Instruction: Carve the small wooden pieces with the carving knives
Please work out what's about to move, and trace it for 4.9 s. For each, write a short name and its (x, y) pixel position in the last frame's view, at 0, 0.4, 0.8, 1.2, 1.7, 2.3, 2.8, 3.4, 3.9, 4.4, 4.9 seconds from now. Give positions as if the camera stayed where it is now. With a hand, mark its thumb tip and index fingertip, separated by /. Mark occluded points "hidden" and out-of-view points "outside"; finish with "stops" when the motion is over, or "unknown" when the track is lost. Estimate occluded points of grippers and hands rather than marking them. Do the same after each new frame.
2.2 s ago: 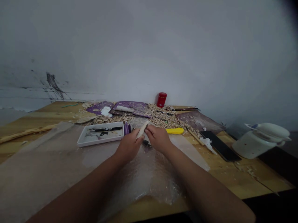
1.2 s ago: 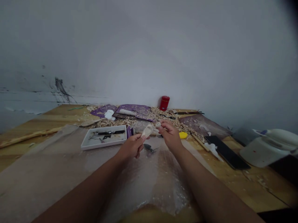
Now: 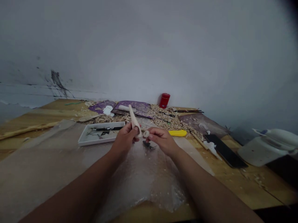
small pale wooden spoon: (135, 121) (147, 126) (150, 129) (150, 128) (148, 127) (147, 126) (143, 126) (142, 124) (144, 124) stops
small round-headed sanding tool: (147, 134) (155, 128) (162, 123) (155, 130) (147, 138) (147, 138) (147, 137) hidden hidden hidden hidden
left hand: (140, 127)/(141, 127) (145, 134)/(147, 135) (147, 137)/(150, 137) (145, 136)/(148, 134) (142, 139)/(145, 136) (145, 143)/(144, 138) (150, 140)/(147, 138) (144, 131)/(143, 138) (144, 134)/(145, 139) (143, 131)/(142, 143) (145, 132)/(144, 142)
right hand: (149, 136)/(147, 139) (151, 133)/(150, 137) (163, 124)/(160, 128) (152, 134)/(152, 138) (149, 138)/(148, 140) (150, 136)/(149, 139) (149, 135)/(148, 138) (143, 141)/(142, 142) (143, 142)/(142, 148) (142, 142)/(140, 148) (143, 141)/(140, 146)

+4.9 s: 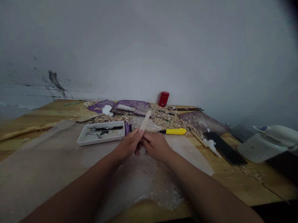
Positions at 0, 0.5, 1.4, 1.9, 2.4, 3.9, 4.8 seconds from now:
small pale wooden spoon: (145, 123) (141, 129) (137, 123) (138, 124) (133, 121) (143, 130) (145, 133)
small round-headed sanding tool: hidden (145, 130) (146, 142) (140, 140) hidden (148, 129) (152, 126)
left hand: (144, 131)/(143, 141) (141, 128)/(145, 135) (144, 130)/(143, 134) (144, 131)/(143, 135) (141, 128)/(141, 132) (148, 148)/(146, 143) (147, 152)/(146, 148)
right hand: (142, 140)/(139, 145) (148, 132)/(146, 133) (144, 148)/(139, 143) unknown

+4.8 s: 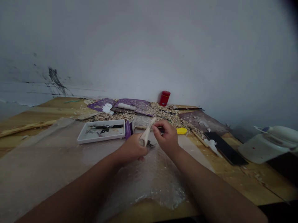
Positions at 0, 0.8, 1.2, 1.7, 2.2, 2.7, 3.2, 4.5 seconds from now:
small pale wooden spoon: (147, 132) (146, 132) (147, 133) (146, 130) (145, 126) (145, 125) (147, 128) (137, 125)
small round-headed sanding tool: (153, 125) (154, 125) (154, 125) hidden hidden hidden hidden (145, 129)
left hand: (148, 151)/(148, 147) (148, 152)/(146, 146) (148, 152)/(147, 147) (152, 147)/(149, 144) (150, 139)/(149, 137) (149, 143)/(150, 136) (146, 145)/(148, 139) (138, 124)/(138, 124)
right hand: (153, 130)/(152, 131) (154, 128)/(153, 130) (155, 128)/(154, 129) (150, 133)/(147, 133) (149, 134)/(147, 134) (144, 138)/(143, 137) (148, 132)/(146, 132) (149, 128)/(146, 129)

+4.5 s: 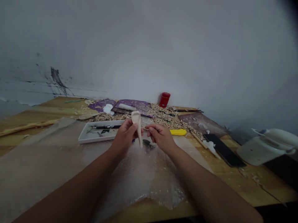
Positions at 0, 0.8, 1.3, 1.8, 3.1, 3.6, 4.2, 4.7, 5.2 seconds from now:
small pale wooden spoon: (138, 125) (139, 130) (135, 126) (141, 130) (144, 131) (145, 132) (145, 132) (145, 132) (143, 129)
small round-headed sanding tool: (146, 129) hidden hidden (147, 128) (147, 131) hidden hidden (148, 131) (154, 121)
left hand: (139, 124)/(138, 124) (150, 134)/(144, 135) (146, 131)/(140, 131) (147, 135)/(145, 135) (146, 138)/(147, 134) (144, 140)/(146, 135) (145, 139)/(146, 136) (147, 138)/(149, 134) (149, 135)/(145, 137)
right hand: (149, 129)/(146, 130) (151, 137)/(145, 132) (146, 135)/(143, 135) (152, 130)/(149, 128) (148, 132)/(148, 137) (150, 132)/(147, 133) (150, 131)/(148, 132) (148, 132)/(150, 137) (156, 124)/(153, 125)

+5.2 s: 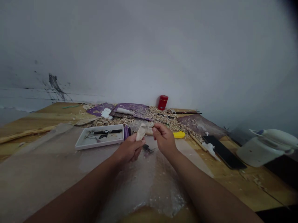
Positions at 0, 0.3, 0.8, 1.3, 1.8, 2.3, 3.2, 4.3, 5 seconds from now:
small pale wooden spoon: (141, 134) (139, 132) (136, 130) (134, 129) (133, 129) (133, 128) (139, 133) (142, 136) (142, 135)
small round-headed sanding tool: (151, 125) (146, 130) (144, 133) (143, 133) (143, 133) (144, 134) (145, 131) hidden hidden
left hand: (147, 139)/(143, 141) (146, 139)/(142, 142) (144, 135)/(140, 139) (143, 134)/(140, 136) (143, 135)/(140, 136) (143, 134)/(140, 137) (143, 137)/(142, 136) (144, 143)/(144, 141) (143, 142)/(143, 141)
right hand: (154, 128)/(151, 129) (150, 133)/(146, 132) (148, 133)/(146, 134) (145, 138)/(143, 134) (145, 136)/(143, 133) (145, 137)/(143, 131) (148, 135)/(146, 135) (147, 136)/(146, 138) (146, 137)/(146, 139)

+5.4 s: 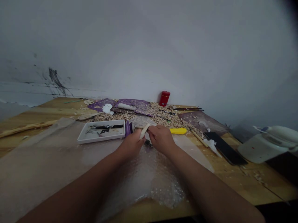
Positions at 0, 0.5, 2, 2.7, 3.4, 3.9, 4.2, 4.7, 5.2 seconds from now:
small round-headed sanding tool: hidden (147, 128) (146, 129) (150, 127) (148, 129) (148, 130) (147, 131) (148, 131) (162, 122)
left hand: (145, 138)/(145, 138) (146, 137)/(148, 136) (148, 139)/(146, 125) unknown
right hand: (149, 132)/(149, 134) (149, 131)/(147, 132) (149, 130)/(147, 131) (154, 127)/(154, 131) (151, 130)/(149, 131) (148, 132)/(149, 133) (149, 130)/(149, 135) (149, 131)/(149, 136) (164, 120)/(163, 123)

